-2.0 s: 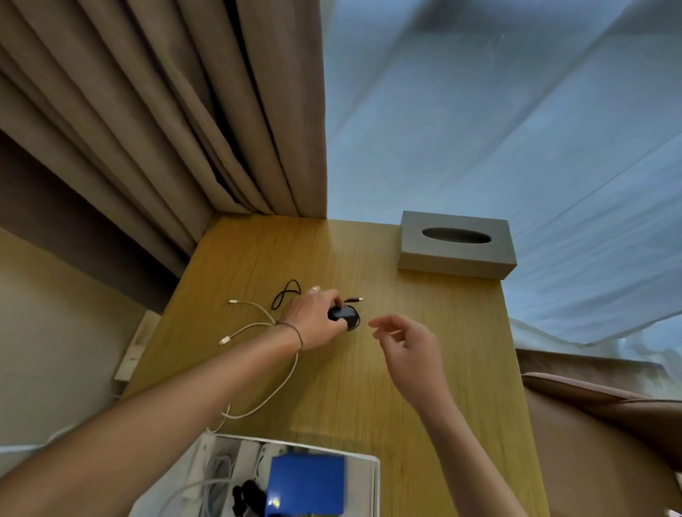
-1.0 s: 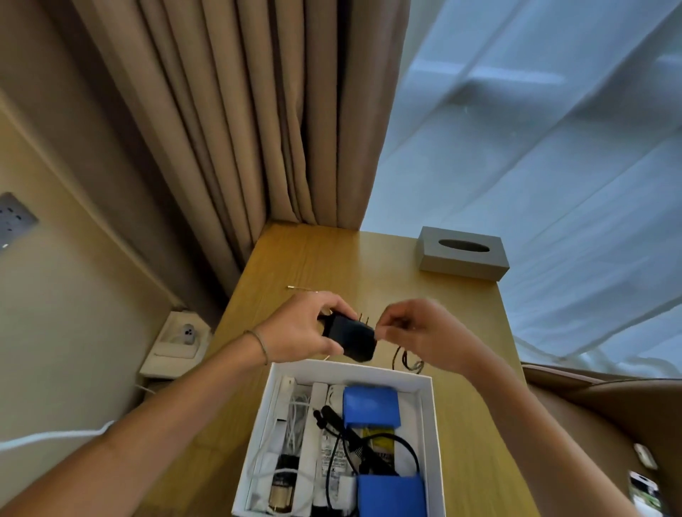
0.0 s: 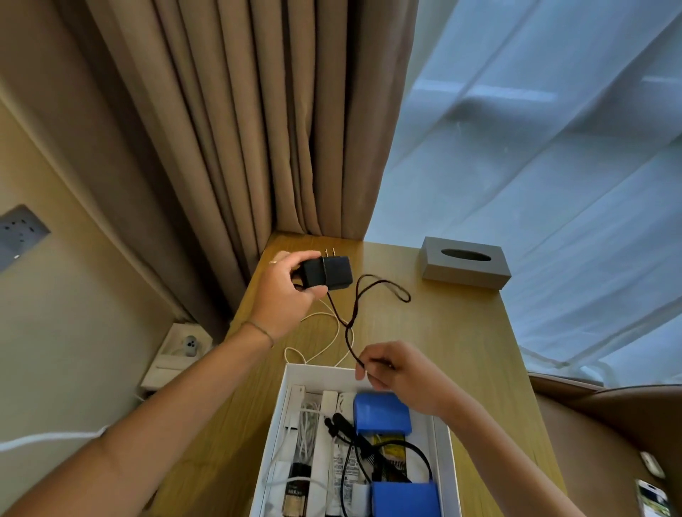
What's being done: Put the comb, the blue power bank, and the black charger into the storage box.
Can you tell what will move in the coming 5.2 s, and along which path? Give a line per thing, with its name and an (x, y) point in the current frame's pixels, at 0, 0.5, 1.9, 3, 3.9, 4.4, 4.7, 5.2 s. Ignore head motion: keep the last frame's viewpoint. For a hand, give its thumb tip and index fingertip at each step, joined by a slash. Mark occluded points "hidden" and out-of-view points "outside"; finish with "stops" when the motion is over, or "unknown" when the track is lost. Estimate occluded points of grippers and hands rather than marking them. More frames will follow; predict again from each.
black charger with cord: (326, 273) (340, 380) (333, 300) (322, 300) (340, 326) (343, 341) (352, 359) (325, 404)
left hand: (322, 288)/(318, 253) (327, 386)/(352, 358) (326, 316)/(333, 284) (321, 322)/(311, 281) (332, 346)/(322, 311) (346, 366)/(329, 339) (335, 394)/(335, 367) (279, 403)/(286, 385)
right hand: (368, 365)/(358, 380) (473, 249)/(461, 262) (343, 339)/(342, 369) (333, 364)/(332, 388) (346, 348)/(334, 352) (348, 345)/(338, 360) (348, 376)/(346, 372) (321, 416)/(332, 421)

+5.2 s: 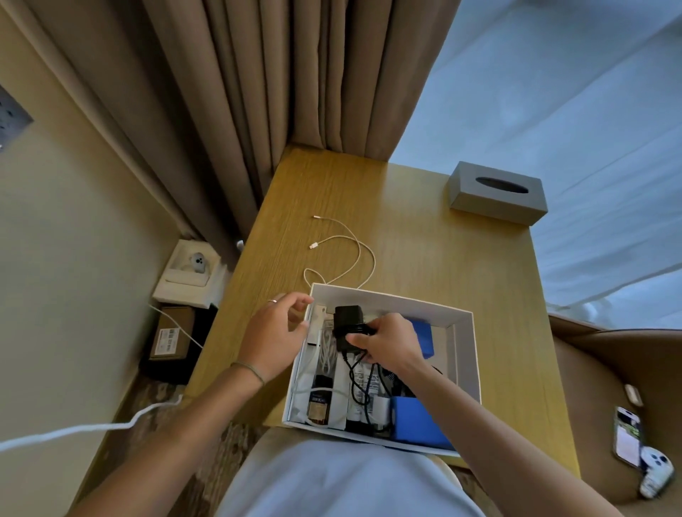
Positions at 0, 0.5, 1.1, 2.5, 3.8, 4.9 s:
white charging cable: (346, 254) (346, 254) (343, 251) (367, 135) (464, 154) (462, 352)
left hand: (307, 321)/(315, 303) (295, 305)/(306, 297) (307, 276)/(324, 271) (358, 118)/(381, 137) (432, 179)/(431, 218) (427, 349)/(421, 337)
right hand: (347, 336)/(358, 341) (342, 326)/(366, 343) (372, 243)/(364, 248) (376, 160)/(356, 150) (447, 178)/(444, 206) (445, 334)/(433, 335)

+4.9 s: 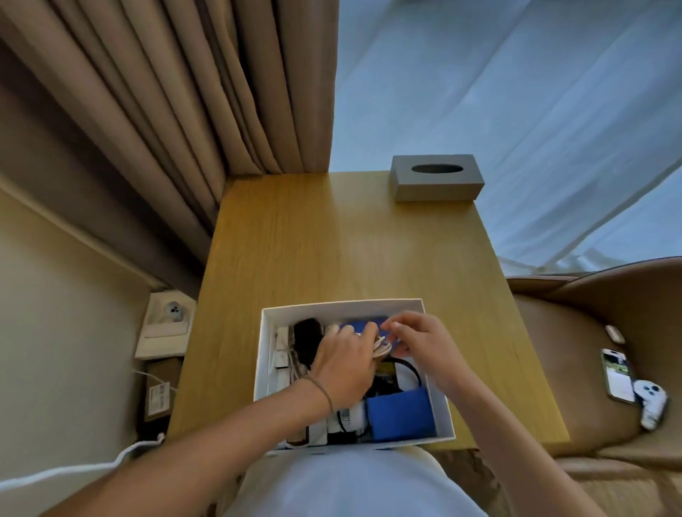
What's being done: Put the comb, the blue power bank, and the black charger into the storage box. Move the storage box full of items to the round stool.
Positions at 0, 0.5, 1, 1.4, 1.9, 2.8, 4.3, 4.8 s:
white charging cable: (380, 345) (421, 349) (422, 366) (412, 358) stops
white storage box: (350, 375) (350, 375) (350, 375) (350, 375) (347, 376) (381, 360) hidden hidden
left hand: (379, 345)/(373, 335) (407, 368)/(400, 347) (419, 376)/(415, 340) (367, 355)/(377, 336) (269, 361)/(255, 363) (308, 313)/(298, 340) unknown
right hand: (393, 327)/(381, 331) (412, 343)/(401, 343) (411, 341)/(402, 340) (417, 328)/(418, 349) (426, 350)/(429, 342) (475, 376)/(472, 397) unknown

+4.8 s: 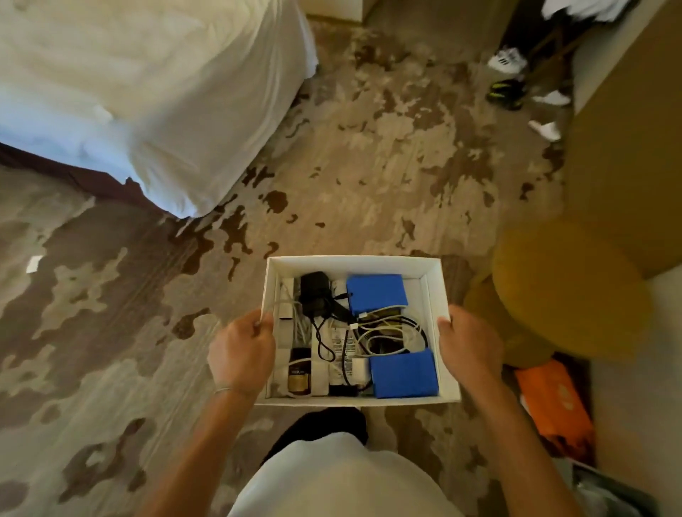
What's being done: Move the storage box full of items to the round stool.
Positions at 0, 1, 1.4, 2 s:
white storage box: (357, 332) (594, 249) (606, 252) (602, 263)
left hand: (267, 313)/(275, 335) (523, 219)/(526, 229) (545, 226)/(543, 234) (548, 237)/(545, 242)
right hand: (443, 315)/(445, 326) (656, 268)/(651, 276) (658, 274)/(653, 281) (647, 287)/(645, 295)

